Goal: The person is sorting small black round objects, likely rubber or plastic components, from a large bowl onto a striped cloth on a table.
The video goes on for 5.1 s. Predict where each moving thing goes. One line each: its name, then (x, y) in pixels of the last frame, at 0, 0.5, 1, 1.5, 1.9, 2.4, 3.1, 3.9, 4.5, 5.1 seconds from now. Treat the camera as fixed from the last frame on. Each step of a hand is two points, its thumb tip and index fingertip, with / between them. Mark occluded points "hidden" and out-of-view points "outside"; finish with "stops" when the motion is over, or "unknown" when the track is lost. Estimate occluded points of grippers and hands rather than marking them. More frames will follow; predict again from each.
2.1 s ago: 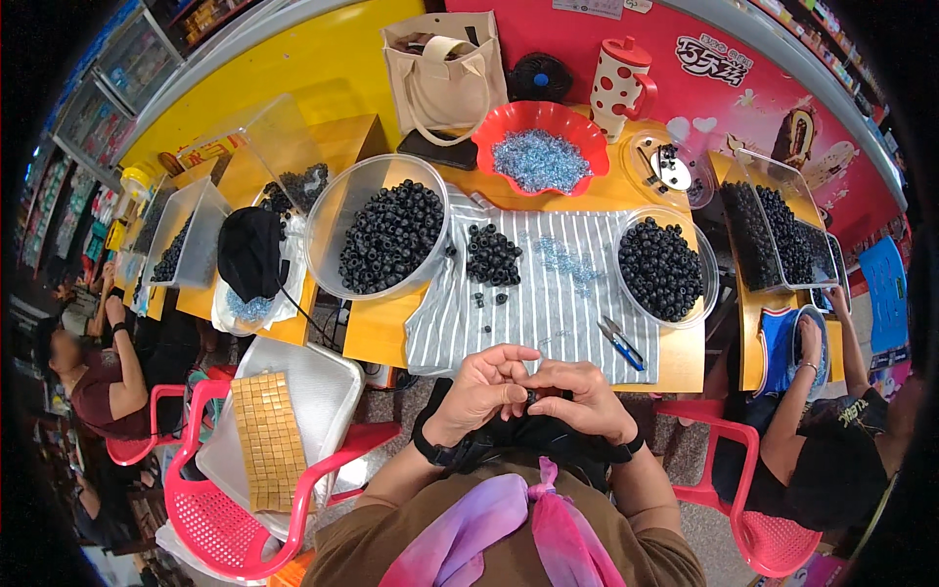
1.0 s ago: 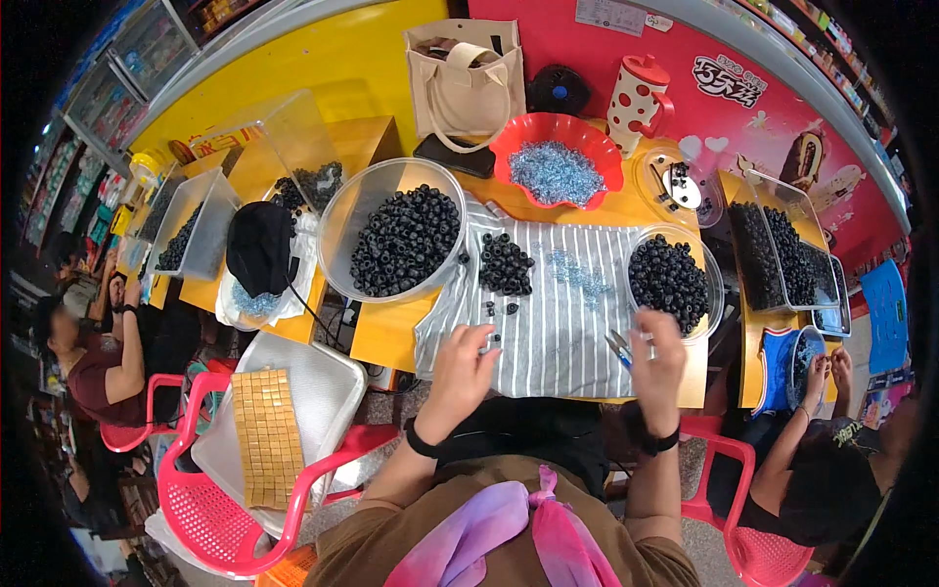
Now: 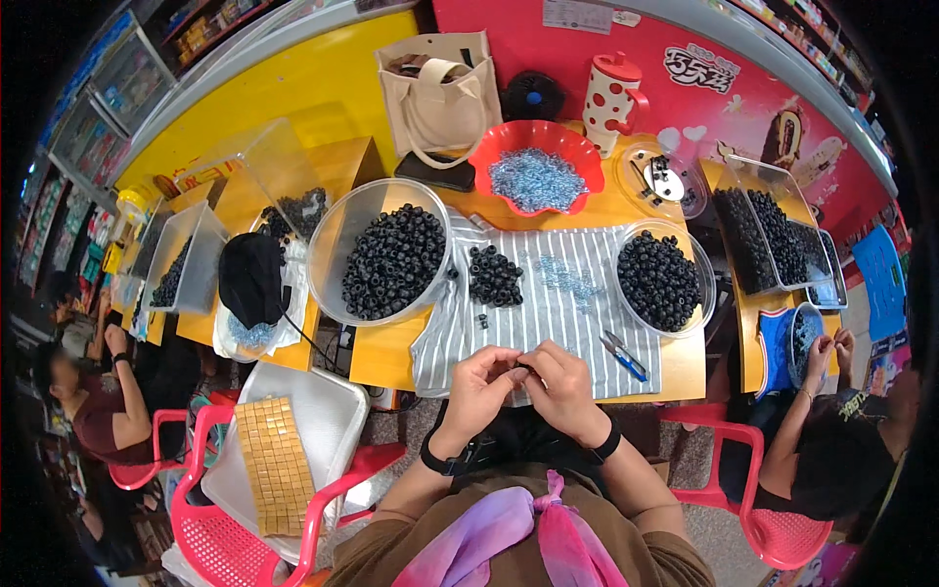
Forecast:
blue-handled thread snips: (624, 357) (615, 345) (621, 343) (555, 373) (543, 372) (547, 373) (627, 347) (622, 341) (618, 342) (630, 364)
small black round part: (521, 367) (521, 365) (523, 362) (521, 361) (522, 363) (523, 372) hidden hidden hidden (491, 404)
left hand: (518, 371)/(521, 358) (514, 375)/(519, 358) (514, 373)/(514, 356) (512, 371)/(512, 356) (515, 371)/(514, 358) (513, 383)/(513, 367) (522, 544)/(501, 547) outside/(558, 579) outside (484, 407)/(488, 386)
right hand: (528, 373)/(525, 362) (613, 359)/(617, 350) (623, 360)/(624, 360) (552, 383)/(556, 367) (547, 389)/(546, 369) (550, 394)/(551, 385) (628, 355)/(636, 340) (621, 348)/(629, 335) (622, 352)/(628, 337) (576, 360)/(575, 350)

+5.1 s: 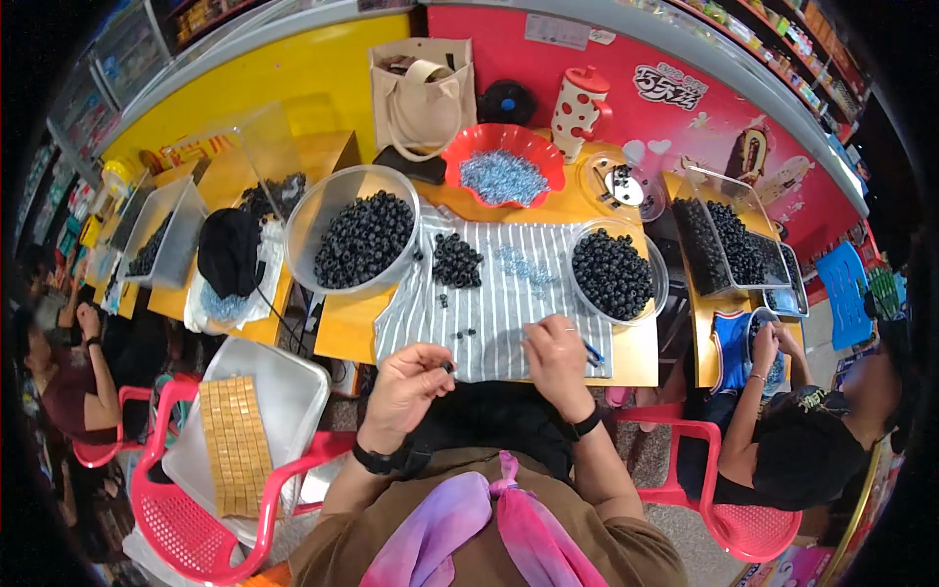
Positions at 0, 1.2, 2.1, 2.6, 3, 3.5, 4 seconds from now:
small black round part: (448, 367) (483, 383) (462, 343) (470, 345) (472, 345) (478, 351) (480, 352)
tiny black insert: (471, 332) (471, 332) (495, 335) (507, 337) (505, 340) (489, 354) (487, 355)
left hand: (441, 374)/(445, 355) (479, 391)/(484, 384) (455, 348)/(460, 337) (461, 348)/(467, 336) (464, 349)/(470, 336) (470, 352)/(474, 340) (474, 356)/(477, 345)
right hand: (530, 342)/(530, 332) (487, 391)/(497, 381) (504, 340)/(512, 339) (519, 335)/(519, 336) (517, 341)/(514, 337) (493, 361)/(493, 355) (490, 360)/(489, 354)

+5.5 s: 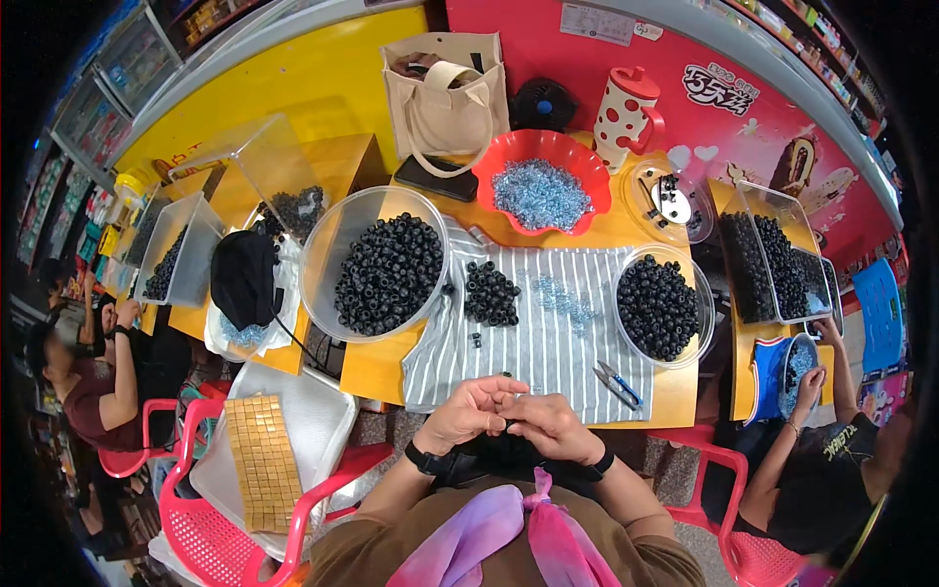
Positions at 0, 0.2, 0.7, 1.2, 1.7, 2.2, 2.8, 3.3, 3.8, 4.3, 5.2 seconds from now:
small black round part: hidden hidden hidden hidden hidden hidden (526, 405) (509, 397) (520, 408) (490, 400) (517, 389)
left hand: (507, 423)/(527, 387) (500, 416)/(516, 381) (501, 405)/(518, 379) (512, 405)/(526, 387) (508, 392)/(520, 376) (507, 390)/(516, 380) (512, 399)/(520, 388) (502, 399)/(511, 386) (513, 406)/(518, 400) (485, 397)/(498, 397) (506, 390)/(519, 378)
right hand: (511, 430)/(505, 417) (502, 428)/(496, 408) (626, 353)/(631, 339) (541, 349)/(535, 323) (533, 355)/(514, 338) (555, 396)/(555, 383) (530, 410)/(535, 399) (542, 391)/(544, 385) (527, 413)/(533, 412) (522, 393)/(524, 385) (556, 384)/(558, 379)

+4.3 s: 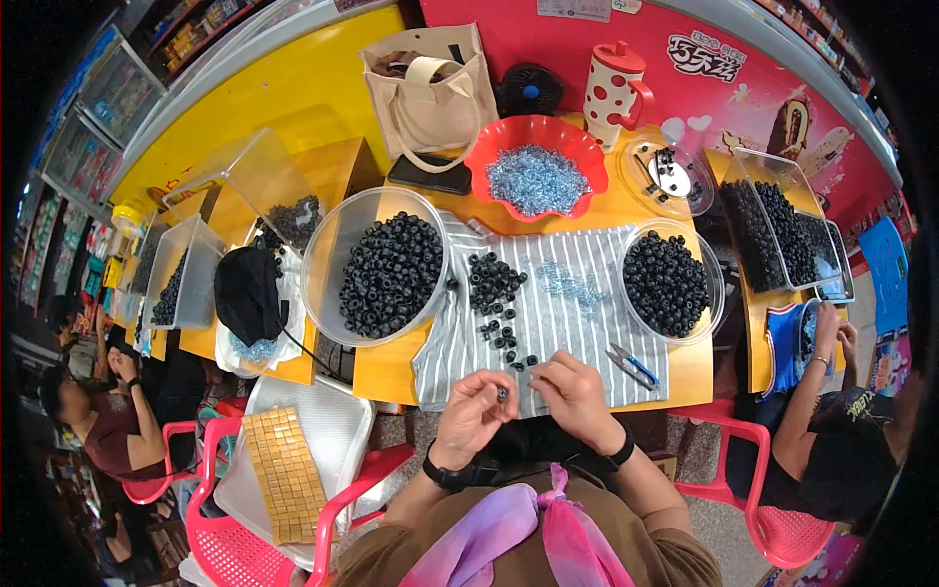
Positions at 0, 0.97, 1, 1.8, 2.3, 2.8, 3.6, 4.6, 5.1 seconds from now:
small black round part: (502, 393) (529, 380) (530, 379) (539, 380) (539, 381) (537, 387) (533, 411) (544, 404) (548, 410)
left hand: (497, 390)/(510, 389) (518, 381)/(530, 368) (519, 381)/(531, 367) (531, 386)/(536, 371) (532, 387)/(536, 372) (531, 389)/(536, 376) (530, 409)/(539, 371) (536, 403)/(543, 365) (540, 408)/(545, 377)
right hand: (535, 382)/(536, 374) (568, 370)/(570, 365) (568, 369)/(570, 364) (550, 381)/(549, 379) (553, 380)/(551, 380) (546, 386)/(547, 381) (540, 415)/(530, 410) (547, 416)/(532, 391) (556, 419)/(560, 404)

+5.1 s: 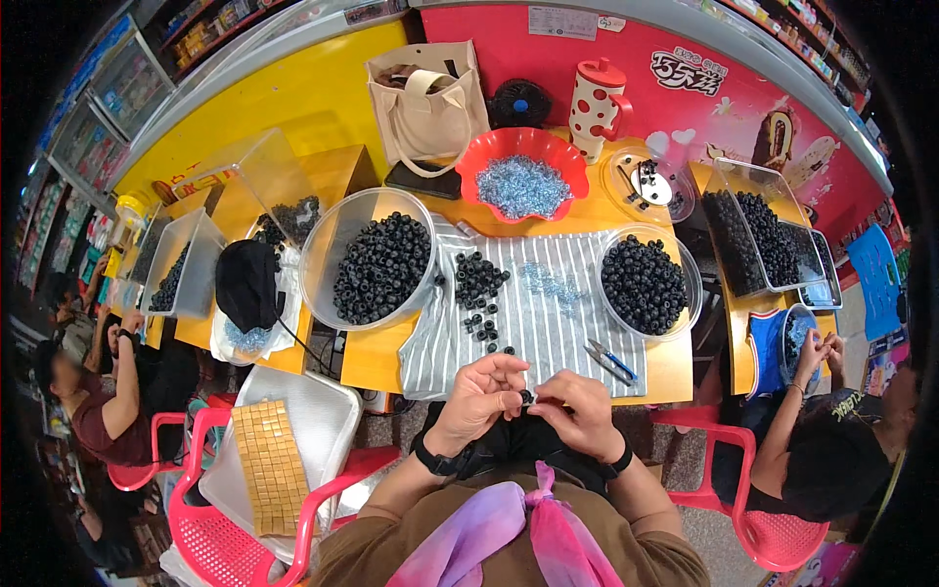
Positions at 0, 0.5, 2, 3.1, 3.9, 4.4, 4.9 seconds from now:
small black round part: (527, 398) (531, 392) (537, 417) hidden (640, 344) (633, 353) (626, 363)
left hand: (519, 395)/(524, 367) (519, 391)/(525, 379) (533, 416)/(546, 373) (510, 386)/(524, 368) (500, 376)/(508, 361) stops
right hand: (535, 407)/(538, 391) (535, 398)/(542, 389) (534, 435)/(527, 399) (599, 348)/(611, 341) (614, 361)/(647, 326) (616, 365)/(638, 337) (617, 371)/(632, 353)

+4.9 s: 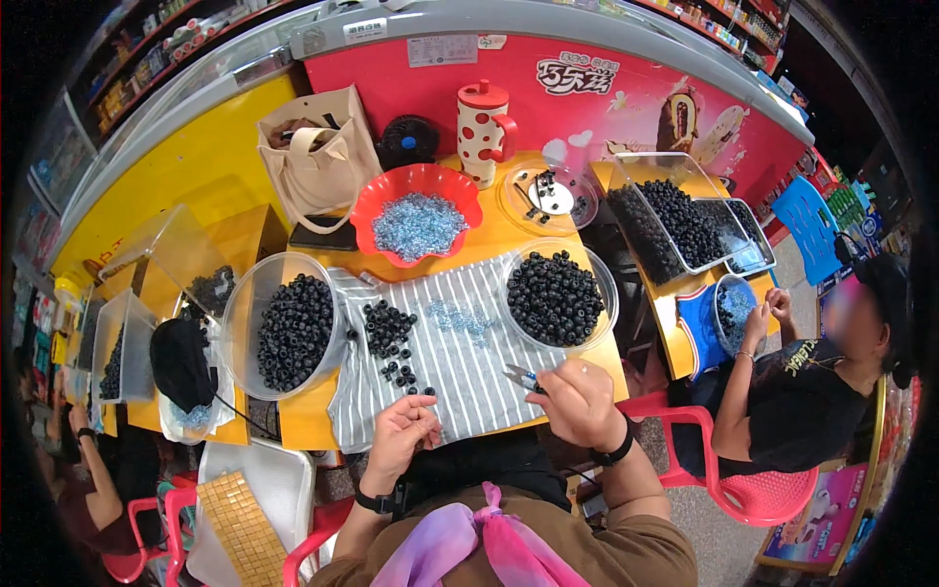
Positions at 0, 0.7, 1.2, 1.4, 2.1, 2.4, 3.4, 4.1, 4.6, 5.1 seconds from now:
small black round part: (428, 392) (428, 392) (432, 418) (438, 414) (439, 418) (443, 414) (456, 401) (459, 402) hidden hidden
small clear blue plastic piece: hidden hidden hidden hidden (488, 344) (479, 374) (461, 398) stops
left hand: (432, 418)/(433, 399) (408, 419)/(411, 407) (430, 419)/(440, 401) (430, 416)/(441, 404) (432, 418)/(441, 408) (433, 417)/(440, 409) (449, 396)/(455, 398) (452, 392)/(459, 396) stops
right hand: (533, 395)/(542, 376) (447, 410)/(448, 395) (437, 426)/(434, 416) (468, 394)/(465, 377) (492, 354)/(501, 351) (483, 379)/(488, 373) (466, 402)/(467, 399) stops

